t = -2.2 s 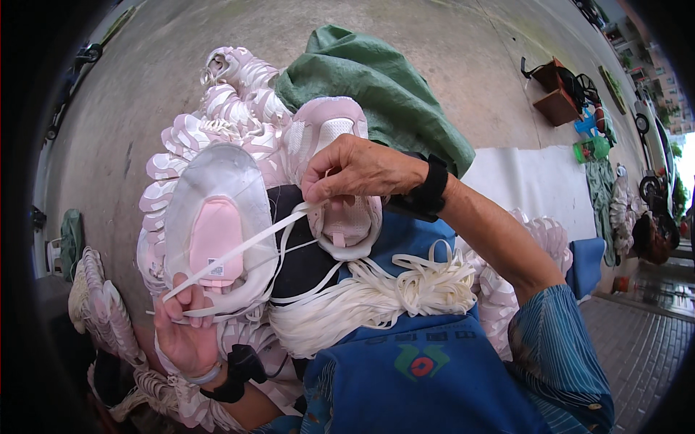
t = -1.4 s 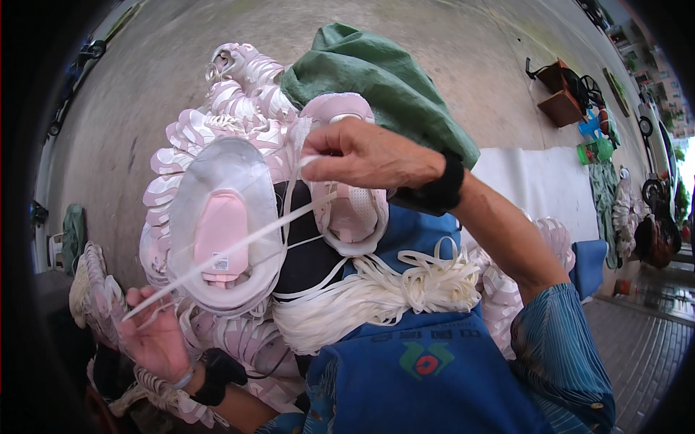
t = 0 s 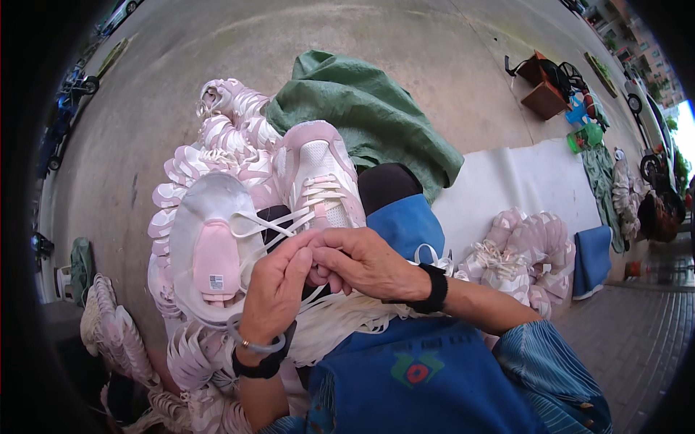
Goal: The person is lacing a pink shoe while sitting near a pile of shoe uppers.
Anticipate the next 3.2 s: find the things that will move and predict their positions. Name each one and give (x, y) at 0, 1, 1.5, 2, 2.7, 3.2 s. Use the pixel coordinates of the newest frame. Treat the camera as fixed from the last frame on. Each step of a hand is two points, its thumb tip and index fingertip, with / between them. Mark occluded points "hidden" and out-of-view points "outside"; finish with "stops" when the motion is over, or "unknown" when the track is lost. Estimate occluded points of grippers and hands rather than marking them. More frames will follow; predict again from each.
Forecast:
white shoelace: (304, 215) (311, 205) (314, 209) (319, 203) stops
left hand: (311, 253)/(318, 236) (305, 220)/(303, 220) (312, 230)/(310, 228) (310, 225)/(307, 225) (315, 225)/(311, 221) (307, 219)/(300, 215)
right hand: (315, 253)/(311, 265) (341, 229)/(333, 244) (350, 235)/(347, 251) stops

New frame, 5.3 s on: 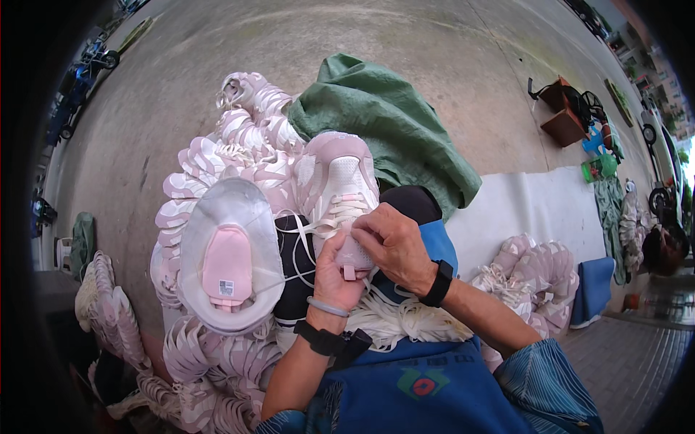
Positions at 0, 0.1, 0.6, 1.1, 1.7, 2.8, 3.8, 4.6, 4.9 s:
white shoelace: (341, 215) (341, 213) (346, 218) (359, 220) (349, 221) stops
left hand: (337, 229)/(350, 226) (339, 230)/(351, 227) (339, 249)/(349, 251) (338, 253)/(345, 260) (310, 236)/(307, 219) (311, 247)/(315, 242) (310, 232)/(306, 227) (315, 231)/(307, 228) (322, 239)/(313, 227)
right hand: (358, 233)/(361, 227) (360, 228)/(363, 224) (384, 199)/(380, 212) (565, 182)/(565, 192) (395, 235)/(390, 215) (438, 201)/(429, 191) (385, 230)/(382, 226) (377, 228)/(377, 224) (377, 228)/(381, 223)

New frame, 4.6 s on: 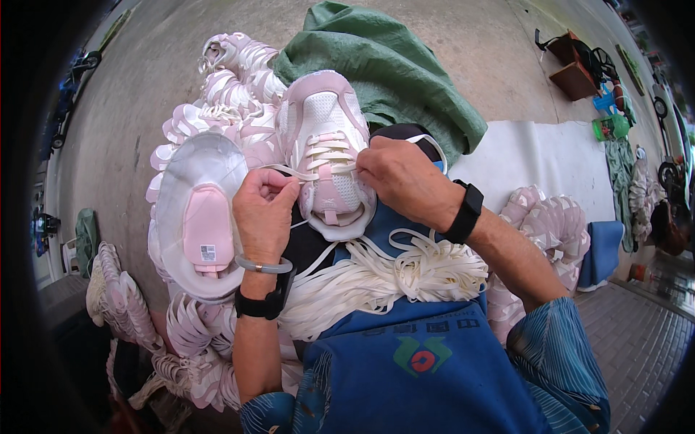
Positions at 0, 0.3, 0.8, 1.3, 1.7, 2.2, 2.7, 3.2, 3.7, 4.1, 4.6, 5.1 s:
left hand: (296, 181)/(287, 179) (304, 190)/(293, 177) (307, 201)/(298, 179) (300, 196)/(299, 174) (309, 198)/(298, 182) (301, 190)/(297, 178) (308, 197)/(298, 191) (315, 202)/(352, 224) (417, 260)/(416, 265) (416, 297)/(415, 307) (348, 254)/(361, 256) (327, 213)/(343, 213)
right hand: (365, 172)/(366, 169) (364, 172)/(370, 167) (364, 195)/(370, 174) (364, 197)/(361, 180) (349, 198)/(348, 185) (321, 195)/(327, 184) (326, 200)/(334, 193) (423, 360)/(429, 354) (458, 343)/(452, 340) (392, 217)/(384, 234) (358, 220)/(355, 241) (341, 265)/(344, 282)

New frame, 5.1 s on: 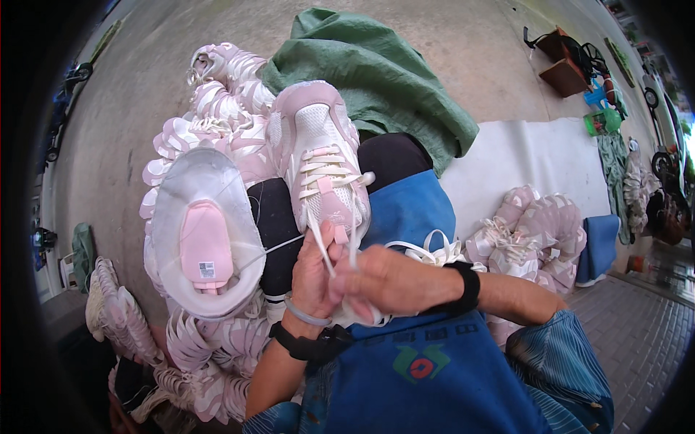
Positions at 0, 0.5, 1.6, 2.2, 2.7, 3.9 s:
left hand: (321, 227)/(337, 226) (306, 233)/(342, 244) (292, 193)/(289, 186) (285, 189)/(285, 189) (296, 198)/(287, 194) (323, 257)/(311, 260)
right hand: (337, 282)/(340, 297) (319, 309)/(328, 308) (354, 162)/(354, 155) (370, 166)/(374, 162) (375, 174)/(378, 158) (354, 242)/(349, 234)

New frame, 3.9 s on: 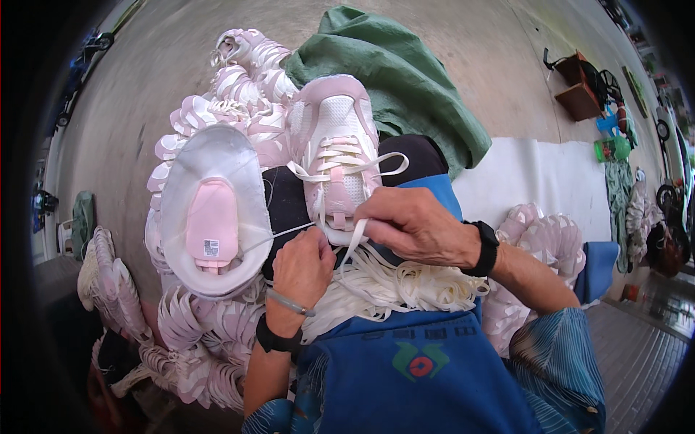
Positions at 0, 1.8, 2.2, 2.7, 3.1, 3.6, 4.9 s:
left hand: (330, 248)/(318, 250) (352, 269)/(359, 263) (290, 249)/(287, 252) (243, 223)/(238, 243) (186, 202)/(209, 212) (244, 215)/(241, 181) (291, 193)/(304, 175)
right hand: (368, 234)/(363, 226) (349, 234)/(349, 236) (401, 200)/(395, 219) (436, 198)/(438, 197) (435, 197)/(436, 193) (420, 227)/(416, 221) (386, 196)/(388, 189)

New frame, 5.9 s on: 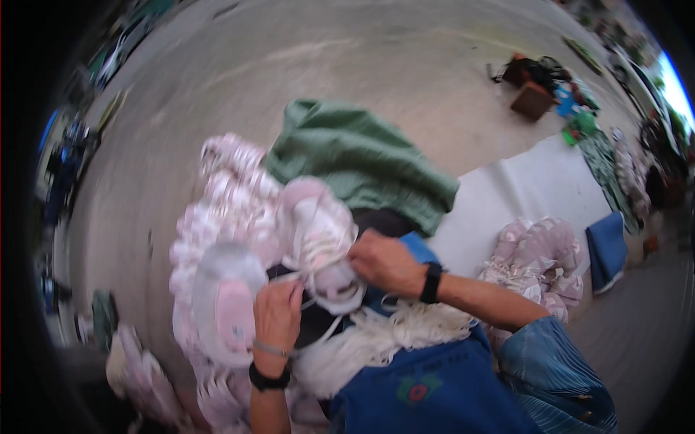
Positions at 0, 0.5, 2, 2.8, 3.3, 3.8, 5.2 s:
inside-out shoe upper with pink tongue: (230, 304) (230, 304) (230, 304) (230, 304) (230, 304) (230, 304) (230, 289)
left hand: (300, 293)/(297, 290) (297, 291)/(294, 291) (305, 293)/(299, 283) (303, 283)/(299, 277) (305, 283)/(298, 284) (343, 303)/(339, 300) (189, 316)/(208, 307)
right hand: (357, 264)/(356, 259) (355, 286)/(366, 278) (312, 285)/(312, 273) (310, 295)/(314, 284) (340, 228)/(344, 220) (366, 237)/(365, 228) (332, 255)/(334, 235)

